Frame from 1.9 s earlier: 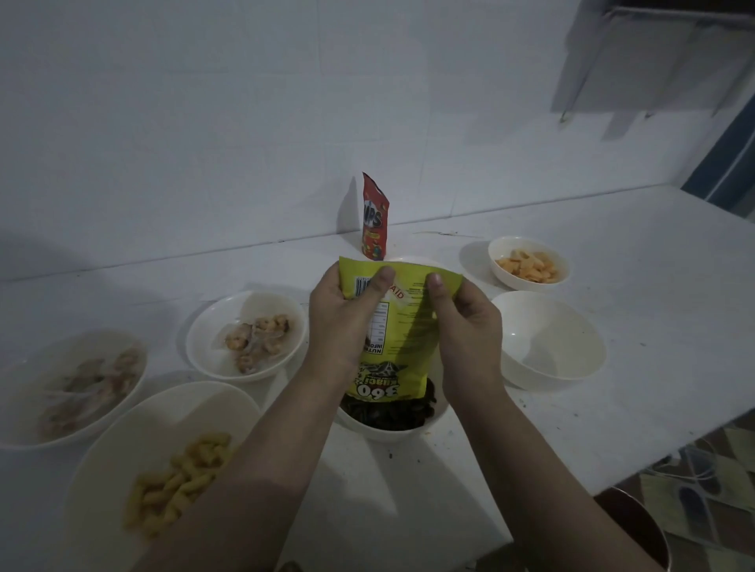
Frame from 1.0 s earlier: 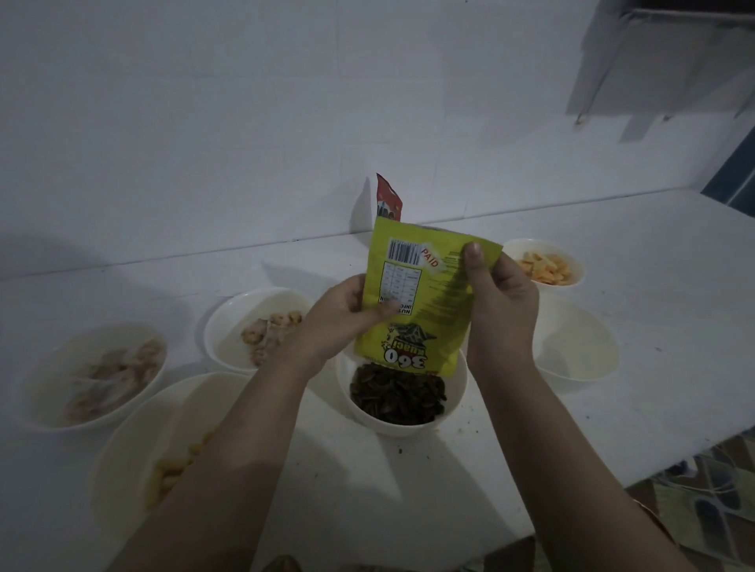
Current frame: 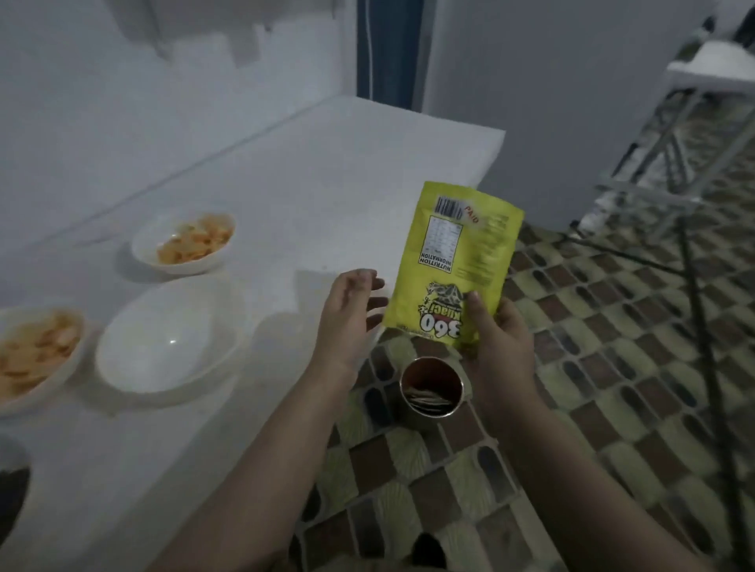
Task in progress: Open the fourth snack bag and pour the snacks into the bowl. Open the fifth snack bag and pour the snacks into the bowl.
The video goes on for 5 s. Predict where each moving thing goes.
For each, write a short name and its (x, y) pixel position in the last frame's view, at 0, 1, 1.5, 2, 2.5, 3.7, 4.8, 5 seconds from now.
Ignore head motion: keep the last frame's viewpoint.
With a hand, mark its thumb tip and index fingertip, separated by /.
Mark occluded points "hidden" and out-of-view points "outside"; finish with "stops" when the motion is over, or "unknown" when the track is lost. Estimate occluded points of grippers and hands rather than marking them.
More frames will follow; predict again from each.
yellow-green snack bag: (454, 262) (432, 384) (471, 337) hidden hidden hidden hidden hidden
red Nips candy bag: outside outside outside outside outside outside (343, 171) (342, 186)
left hand: (365, 273)/(378, 278) (421, 374)/(424, 373) (451, 305)/(459, 307) (154, 256)/(174, 246) outside outside (329, 163)/(309, 182) (329, 173)/(314, 192)
right hand: (470, 295)/(464, 292) (452, 388)/(452, 390) (483, 302)/(477, 299) (257, 222)/(238, 224) outside outside (369, 144)/(351, 147) (368, 168)/(348, 166)

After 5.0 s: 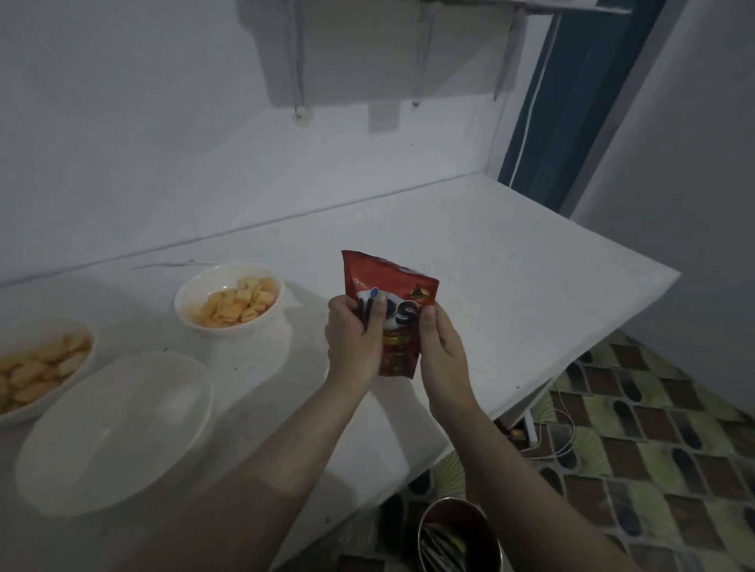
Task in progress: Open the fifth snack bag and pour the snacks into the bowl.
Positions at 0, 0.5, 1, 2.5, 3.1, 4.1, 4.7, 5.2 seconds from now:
red Nips candy bag: (390, 313) (377, 293) (382, 325) (371, 319) (323, 271) outside outside outside
left hand: (383, 291)/(361, 304) (373, 291)/(379, 285) (385, 310)/(388, 326) (344, 307)/(347, 320) (283, 271)/(289, 284) outside outside outside
right hand: (428, 305)/(403, 295) (405, 306)/(376, 314) (405, 306)/(377, 317) (406, 295)/(402, 311) (362, 251)/(349, 265) outside outside (7, 358)/(24, 356)

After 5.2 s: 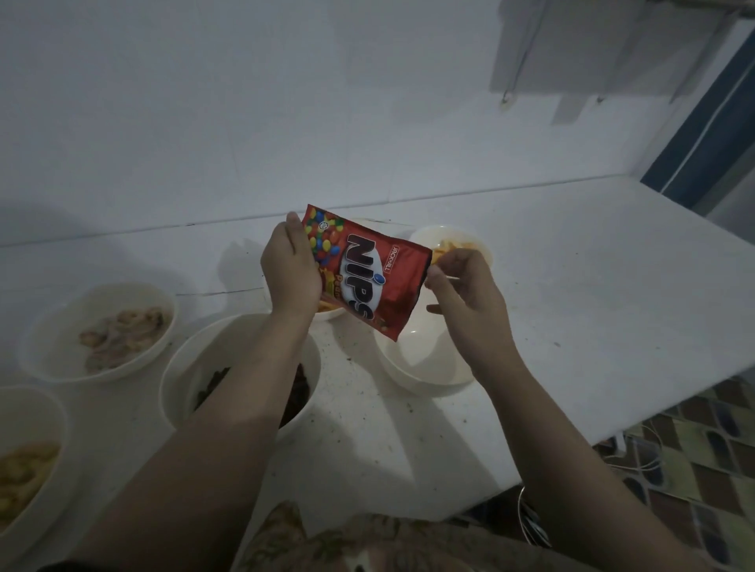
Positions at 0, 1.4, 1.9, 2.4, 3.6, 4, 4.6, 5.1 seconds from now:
red Nips candy bag: (363, 270) (384, 270) (389, 271) (396, 283) (449, 274) (446, 273) (459, 257) (466, 256)
left hand: (293, 213)/(307, 231) (328, 201)/(334, 222) (341, 201)/(342, 226) (370, 208)/(370, 234) (441, 224)/(427, 224) (445, 229)/(432, 231) (427, 293)/(431, 264) (433, 211)/(439, 210)
right hand: (432, 262)/(434, 263) (445, 288)/(441, 288) (454, 288)/(452, 293) (403, 217)/(392, 224) (515, 247)/(498, 224) (478, 244)/(476, 241) (507, 224)/(518, 246) (466, 289)/(471, 280)

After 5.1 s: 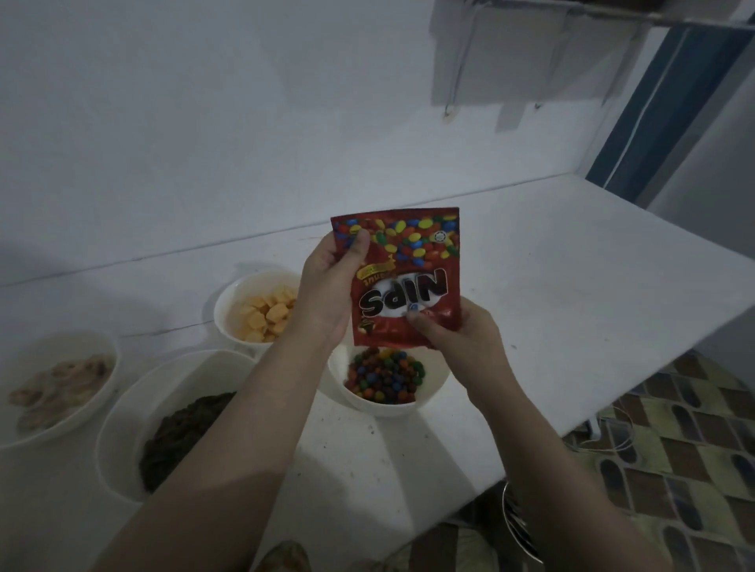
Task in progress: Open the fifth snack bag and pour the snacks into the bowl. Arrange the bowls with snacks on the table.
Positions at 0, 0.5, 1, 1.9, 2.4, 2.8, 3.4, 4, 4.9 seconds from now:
red Nips candy bag: (402, 278) (726, 344) (679, 509) (560, 506) (746, 492) hidden hidden hidden hidden
small white bowl of wrapped snacks: hidden hidden hidden hidden hidden outside outside outside (15, 311)
small white bowl of wrapped snacks: (53, 387) (53, 387) (53, 387) (53, 387) (53, 387) (53, 387) (53, 387) (96, 352) (170, 279)
left hand: (368, 236)/(375, 234) (632, 325)/(618, 322) (635, 475)/(638, 479) (558, 479)/(557, 480) (677, 379)/(688, 380) (310, 432)/(335, 425) outside outside (28, 336)/(57, 316)
right hand: (409, 308)/(414, 299) (736, 388)/(730, 376) (709, 542)/(707, 538) (587, 513)/(583, 508) (731, 391)/(727, 386) (438, 369)/(423, 386) outside outside/(2, 398) (131, 308)/(132, 298)

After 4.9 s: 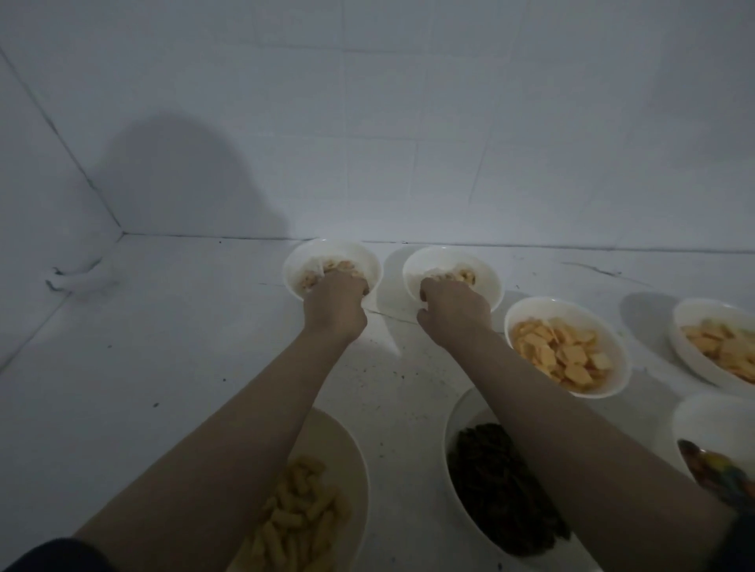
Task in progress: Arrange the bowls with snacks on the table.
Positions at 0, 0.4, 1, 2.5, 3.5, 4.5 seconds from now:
large white bowl of dark seeds: (519, 478) (519, 478) (519, 478) (519, 478) (598, 394) (633, 410)
large white bowl for colorful candies: (720, 454) (720, 454) (720, 454) (720, 454) outside outside
small white bowl of orange crackers: (566, 347) (566, 347) (551, 341) (569, 286) stops
small white bowl of orange crackers: (720, 343) (720, 343) (744, 343) (697, 297) stops
left hand: (350, 301)/(366, 288) (477, 326)/(486, 315) (652, 375)/(622, 362) (697, 381)/(696, 364) (624, 420)/(621, 399) (414, 512)/(369, 476)
right hand: (431, 301)/(427, 290) (535, 326)/(526, 322) (739, 364)/(709, 349) outside/(733, 351) (751, 447)/(710, 416) (569, 465)/(544, 434)

